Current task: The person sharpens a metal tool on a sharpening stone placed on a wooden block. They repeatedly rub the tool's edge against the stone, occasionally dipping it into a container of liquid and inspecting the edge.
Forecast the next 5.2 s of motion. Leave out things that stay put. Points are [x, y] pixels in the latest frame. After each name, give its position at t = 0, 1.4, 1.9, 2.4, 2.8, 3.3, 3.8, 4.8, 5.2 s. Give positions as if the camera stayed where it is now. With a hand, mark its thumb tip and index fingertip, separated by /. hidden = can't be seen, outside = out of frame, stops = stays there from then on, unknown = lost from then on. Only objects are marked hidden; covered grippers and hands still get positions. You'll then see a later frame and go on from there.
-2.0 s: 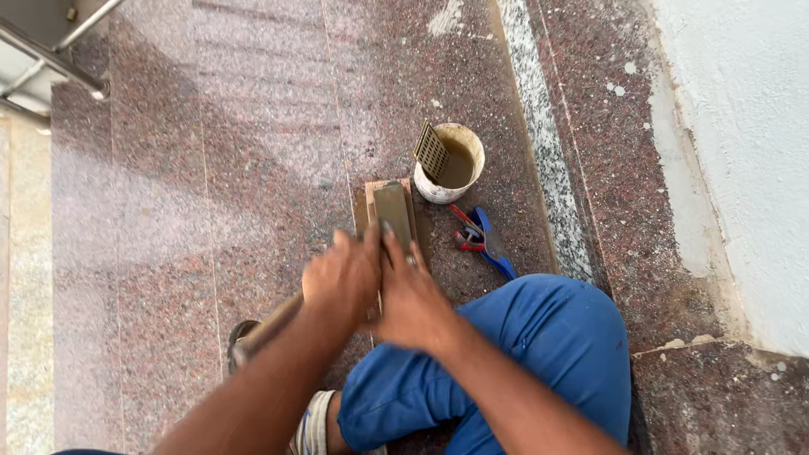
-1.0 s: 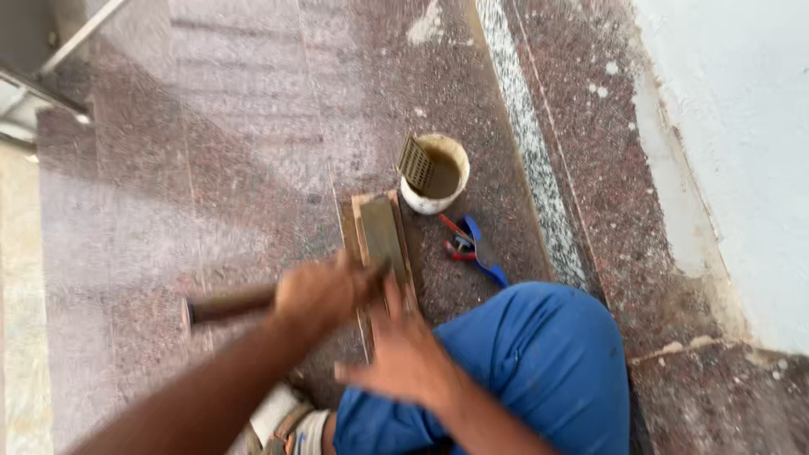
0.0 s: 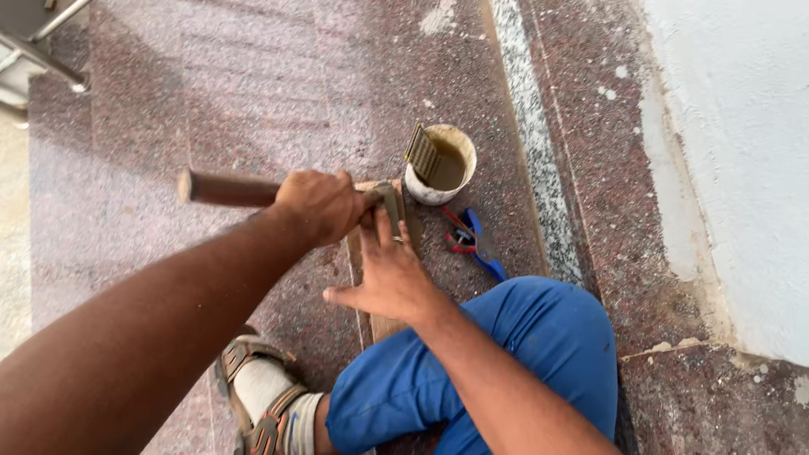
chisel with wooden handle: [283, 195] [296, 292] [304, 304] [301, 301] [304, 279] [308, 332] [324, 313] [392, 361] [397, 355]
left hand: [344, 224]/[369, 200] [347, 274]/[334, 238] [355, 290]/[347, 239] [355, 276]/[358, 232] [361, 255]/[367, 233] [367, 290]/[369, 255] [368, 259]/[360, 226] [391, 294]/[374, 255] [393, 282]/[376, 256]
right hand: [325, 304]/[364, 211] [451, 171]/[448, 167] [392, 207]/[387, 205] [385, 268]/[369, 233] [357, 318]/[374, 232] [347, 343]/[370, 250] [358, 304]/[365, 233] [427, 317]/[400, 264] [421, 305]/[396, 260]

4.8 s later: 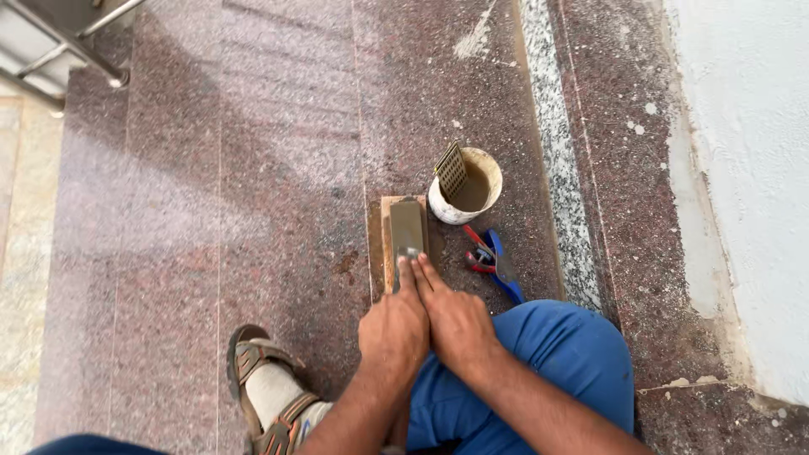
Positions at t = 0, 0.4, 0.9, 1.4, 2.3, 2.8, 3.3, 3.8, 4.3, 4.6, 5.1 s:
chisel with wooden handle: [403, 351] [408, 346] [401, 321] [400, 300] [399, 300] [406, 339] [409, 356] [408, 321] [406, 288] [414, 344] [372, 311]
left hand: [408, 287]/[393, 248] [410, 276]/[394, 249] [402, 263]/[388, 237] [402, 239]/[396, 238] [403, 243]/[389, 221] [407, 275]/[393, 236] [407, 288]/[388, 249] [411, 266]/[393, 230] [409, 249]/[396, 212] [421, 286]/[399, 244] [415, 263]/[377, 230]
right hand: [440, 312]/[417, 258] [434, 300]/[413, 254] [426, 274]/[407, 235] [420, 249]/[401, 217] [424, 257]/[408, 221] [431, 276]/[411, 235] [430, 293]/[410, 251] [427, 257]/[407, 219] [429, 246]/[411, 206] [438, 289]/[419, 245] [442, 243]/[447, 210]

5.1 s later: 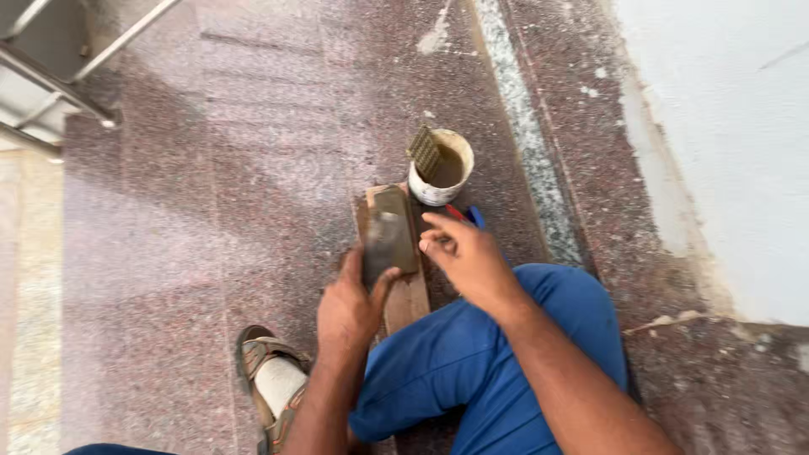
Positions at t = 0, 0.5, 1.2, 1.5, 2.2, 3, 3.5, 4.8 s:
chisel with wooden handle: [363, 316] [362, 303] [323, 282] [327, 283] [322, 279] [313, 256] [320, 272] [317, 289]
left hand: [399, 266]/[362, 239] [397, 270]/[375, 249] [365, 270]/[356, 242] [367, 278]/[361, 246] [370, 271]/[371, 235] [366, 253]/[377, 220] [373, 264]/[382, 228] [366, 270]/[377, 235]
right hand: [423, 244]/[425, 213] [404, 230]/[400, 214] [419, 236]/[420, 228] [416, 264]/[412, 247] [393, 295]/[385, 247] [369, 311]/[384, 234] [370, 325]/[386, 243] [365, 332]/[382, 251]

